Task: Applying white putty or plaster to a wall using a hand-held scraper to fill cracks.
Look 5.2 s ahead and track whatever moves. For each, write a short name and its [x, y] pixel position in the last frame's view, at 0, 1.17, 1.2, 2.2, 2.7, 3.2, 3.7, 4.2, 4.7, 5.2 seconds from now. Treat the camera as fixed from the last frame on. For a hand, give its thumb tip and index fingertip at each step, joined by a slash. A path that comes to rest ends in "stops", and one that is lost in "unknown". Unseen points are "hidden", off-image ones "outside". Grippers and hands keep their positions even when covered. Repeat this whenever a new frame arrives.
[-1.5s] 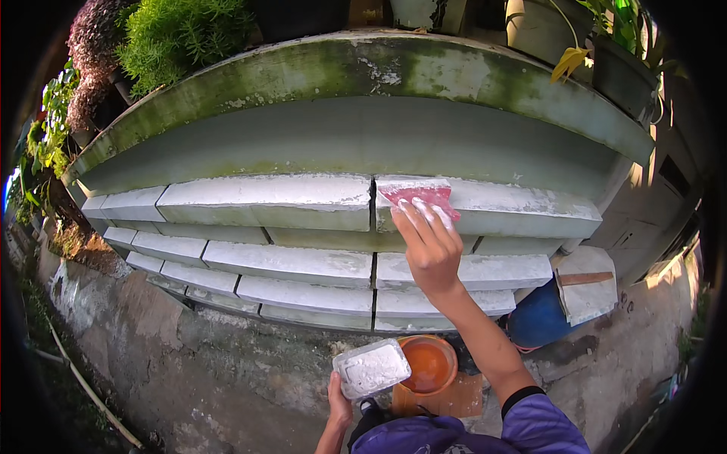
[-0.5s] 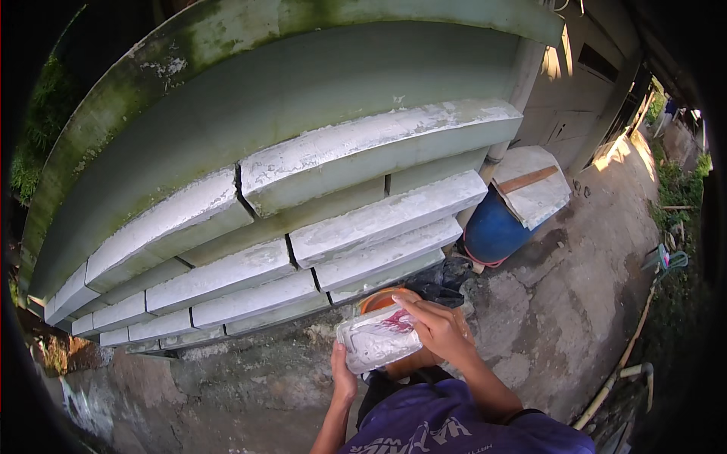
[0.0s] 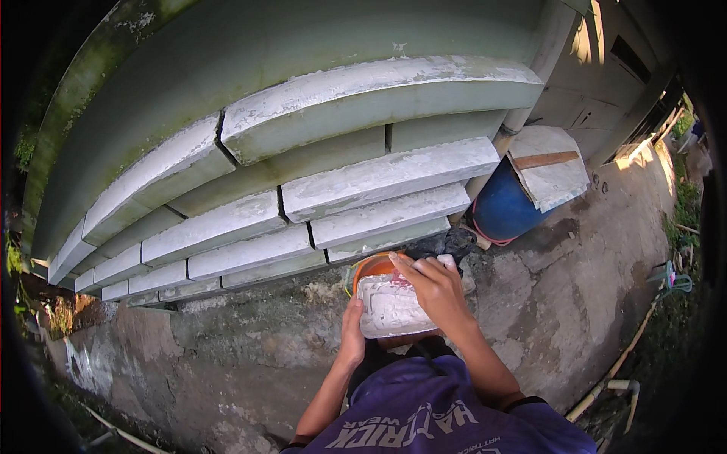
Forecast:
red plastic putty scraper: [398, 284] [451, 242] [450, 243] [424, 267] [440, 242] [433, 265] [428, 260] [413, 272] [437, 249] [440, 250]
clear plastic tub of white putty: [396, 305] [448, 273] [448, 274] [428, 283] [432, 274] [441, 275] [435, 279] [424, 278] [429, 272] [411, 277]
left hand: [355, 300]/[368, 290] [409, 276]/[416, 264] [408, 274]/[415, 264] [385, 277]/[396, 268] [392, 276]/[399, 262] [403, 273]/[407, 260] [395, 281]/[397, 265] [389, 280]/[389, 265] [390, 280]/[390, 265] [371, 288]/[376, 273]
right hand: [412, 281]/[392, 260] [452, 235]/[436, 220] [451, 234]/[435, 220] [429, 257]/[408, 243] [451, 235]/[438, 214] [436, 252]/[416, 242] [430, 249]/[408, 240] [418, 258]/[396, 250] [438, 228]/[424, 216] [452, 234]/[443, 222]

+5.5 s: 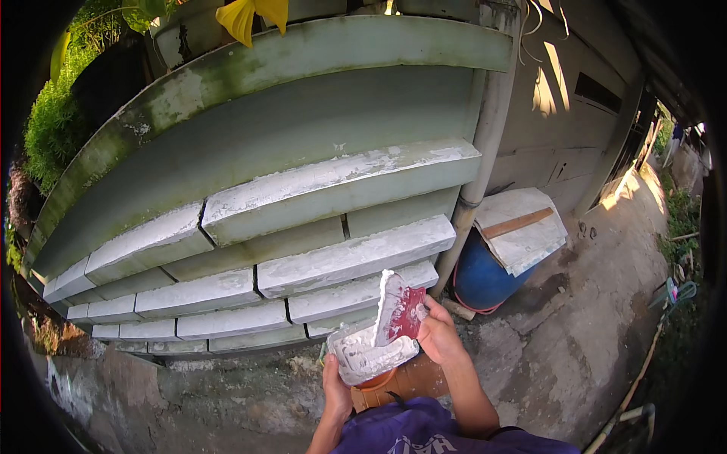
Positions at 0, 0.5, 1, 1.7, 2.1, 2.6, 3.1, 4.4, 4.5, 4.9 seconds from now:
red plastic putty scraper: [400, 310] [464, 136] [390, 152] [450, 135] [450, 141] [450, 144] [450, 140] [450, 124] stops
clear plastic tub of white putty: [370, 351] [362, 350] [354, 349] [358, 349] [358, 352] [359, 354] [357, 353] [363, 354] stops
left hand: [327, 356]/[342, 344] [319, 360]/[332, 348] [312, 363]/[323, 349] [315, 361]/[328, 347] [316, 365]/[328, 350] [316, 366]/[328, 351] [314, 366]/[326, 351] [318, 367]/[333, 353] stops
right hand: [416, 313]/[408, 290] [481, 156]/[481, 138] [416, 160]/[399, 149] [471, 146]/[457, 133] [474, 150]/[460, 138] [472, 154]/[459, 142] [469, 154]/[456, 139] [471, 125]/[457, 115] [470, 124]/[455, 113] [465, 124]/[449, 111]

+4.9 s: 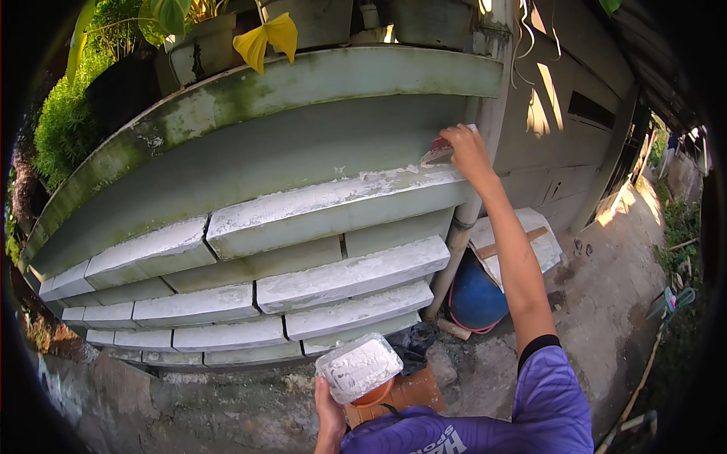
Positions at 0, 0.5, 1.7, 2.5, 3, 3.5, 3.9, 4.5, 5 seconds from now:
red plastic putty scraper: [440, 150] [448, 157] [442, 164] [441, 186] [394, 174] [399, 181] [403, 194] [416, 170] [435, 161]
clear plastic tub of white putty: [359, 368] [356, 366] [322, 364] [329, 379] [335, 383] [331, 386] [326, 387] [328, 391] [336, 393]
left hand: [316, 379]/[330, 366] [314, 377]/[328, 365] [283, 376]/[293, 364] [294, 395]/[301, 382] [300, 399]/[309, 388] [293, 397]/[305, 387] [288, 395]/[301, 384] [289, 400]/[301, 390] [300, 401]/[312, 391]
right hand: [457, 148]/[442, 135] [469, 162]/[457, 149] [462, 175]/[444, 164] [459, 194]/[441, 185] [413, 181]/[397, 176] [418, 187]/[399, 179] [423, 200]/[402, 194] [438, 189]/[415, 176] [454, 172]/[437, 163]

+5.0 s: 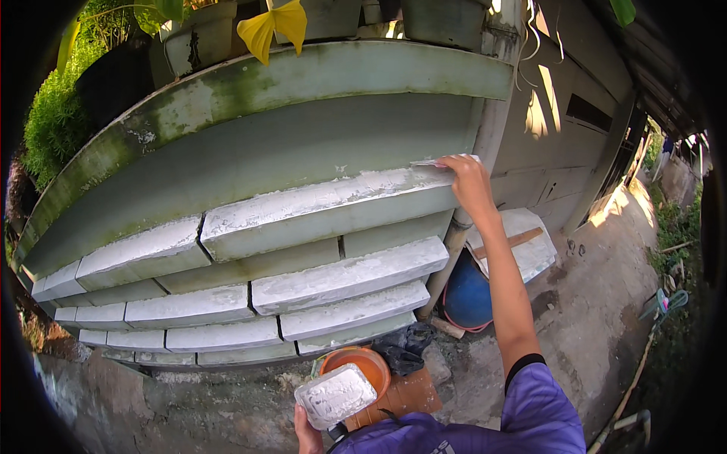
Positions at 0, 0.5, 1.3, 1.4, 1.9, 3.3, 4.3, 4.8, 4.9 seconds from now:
red plastic putty scraper: [438, 162] [431, 164] [447, 165] [448, 159] [414, 168] [390, 169] [391, 186] [420, 175] [419, 181]
clear plastic tub of white putty: [335, 395] [352, 396] [358, 399] [359, 398] [359, 395] [345, 397] [362, 397] stops
left hand: [299, 404]/[310, 393] [312, 409]/[324, 396] [319, 414]/[330, 400] [320, 414]/[331, 400] [324, 411]/[328, 398] [311, 412]/[316, 400] [326, 411]/[332, 398] [318, 410]/[331, 396] [321, 407]/[334, 394]
right hand: [458, 174]/[440, 164] [448, 168]/[432, 164] [467, 169]/[452, 159] [467, 167]/[452, 155] [435, 180]/[419, 169] [417, 171]/[394, 164] [416, 203]/[391, 190] [440, 193]/[420, 178] [440, 195]/[420, 182]

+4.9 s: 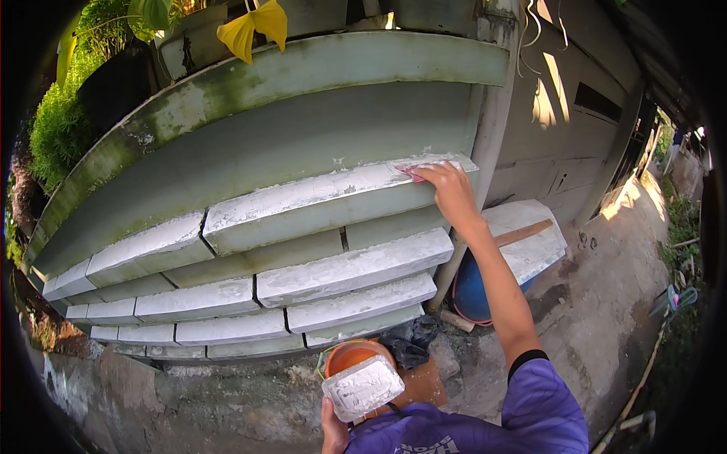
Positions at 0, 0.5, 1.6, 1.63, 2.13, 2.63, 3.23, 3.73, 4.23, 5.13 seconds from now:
red plastic putty scraper: [417, 171] [409, 182] [420, 160] [416, 160] [443, 157] [446, 152] [446, 139] [444, 134] [449, 137] [447, 144]
clear plastic tub of white putty: [362, 387] [367, 384] [350, 381] [350, 382] [343, 387] stops
left hand: [321, 400]/[335, 387] [326, 398]/[339, 385] [310, 396]/[324, 383] [310, 396]/[324, 383] [306, 402]/[319, 388] unknown
right hand: [439, 185]/[418, 172] [430, 191]/[411, 186] [446, 169]/[424, 161] [443, 171]/[422, 164] [467, 171]/[450, 157] [468, 159]/[453, 146] [468, 133]/[454, 122] [466, 131]/[452, 119] [471, 134]/[459, 122] [465, 141]/[452, 132]

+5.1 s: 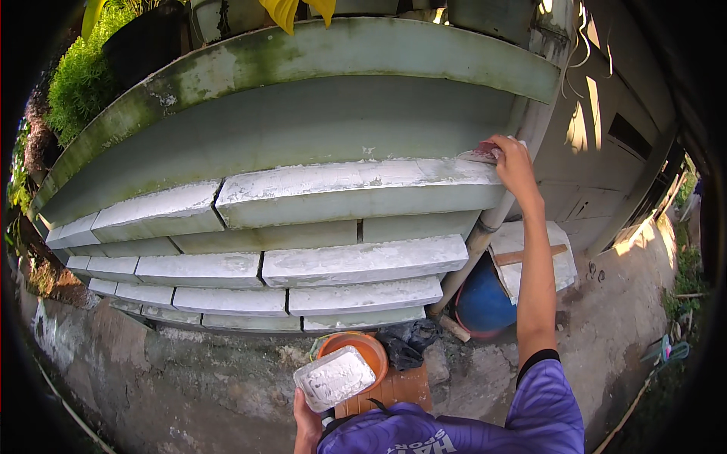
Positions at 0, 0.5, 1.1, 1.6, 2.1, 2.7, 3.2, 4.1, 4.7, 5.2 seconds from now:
red plastic putty scraper: [482, 152] [484, 166] [490, 173] [495, 170] [510, 174] [518, 179] [502, 175] [543, 184] [488, 172] [501, 170]
clear plastic tub of white putty: [334, 378] [335, 378] [336, 380] [351, 377] [367, 377] [371, 381] [363, 378] [336, 373] [352, 370] hidden
left hand: [293, 389]/[309, 376] [295, 388]/[310, 376] [296, 388]/[311, 376] [310, 385]/[325, 373] [327, 388]/[340, 375] [332, 393]/[345, 380] [322, 386]/[337, 375] [296, 372]/[313, 364] [311, 372]/[327, 363] unknown
right hand: [501, 152]/[489, 141] [507, 185]/[490, 170] [511, 191]/[497, 174] [513, 189]/[498, 171] [528, 170]/[526, 149] [527, 171]/[522, 172] [519, 170]/[510, 172] [555, 188]/[552, 179] [505, 188]/[490, 173] [516, 192]/[499, 175]

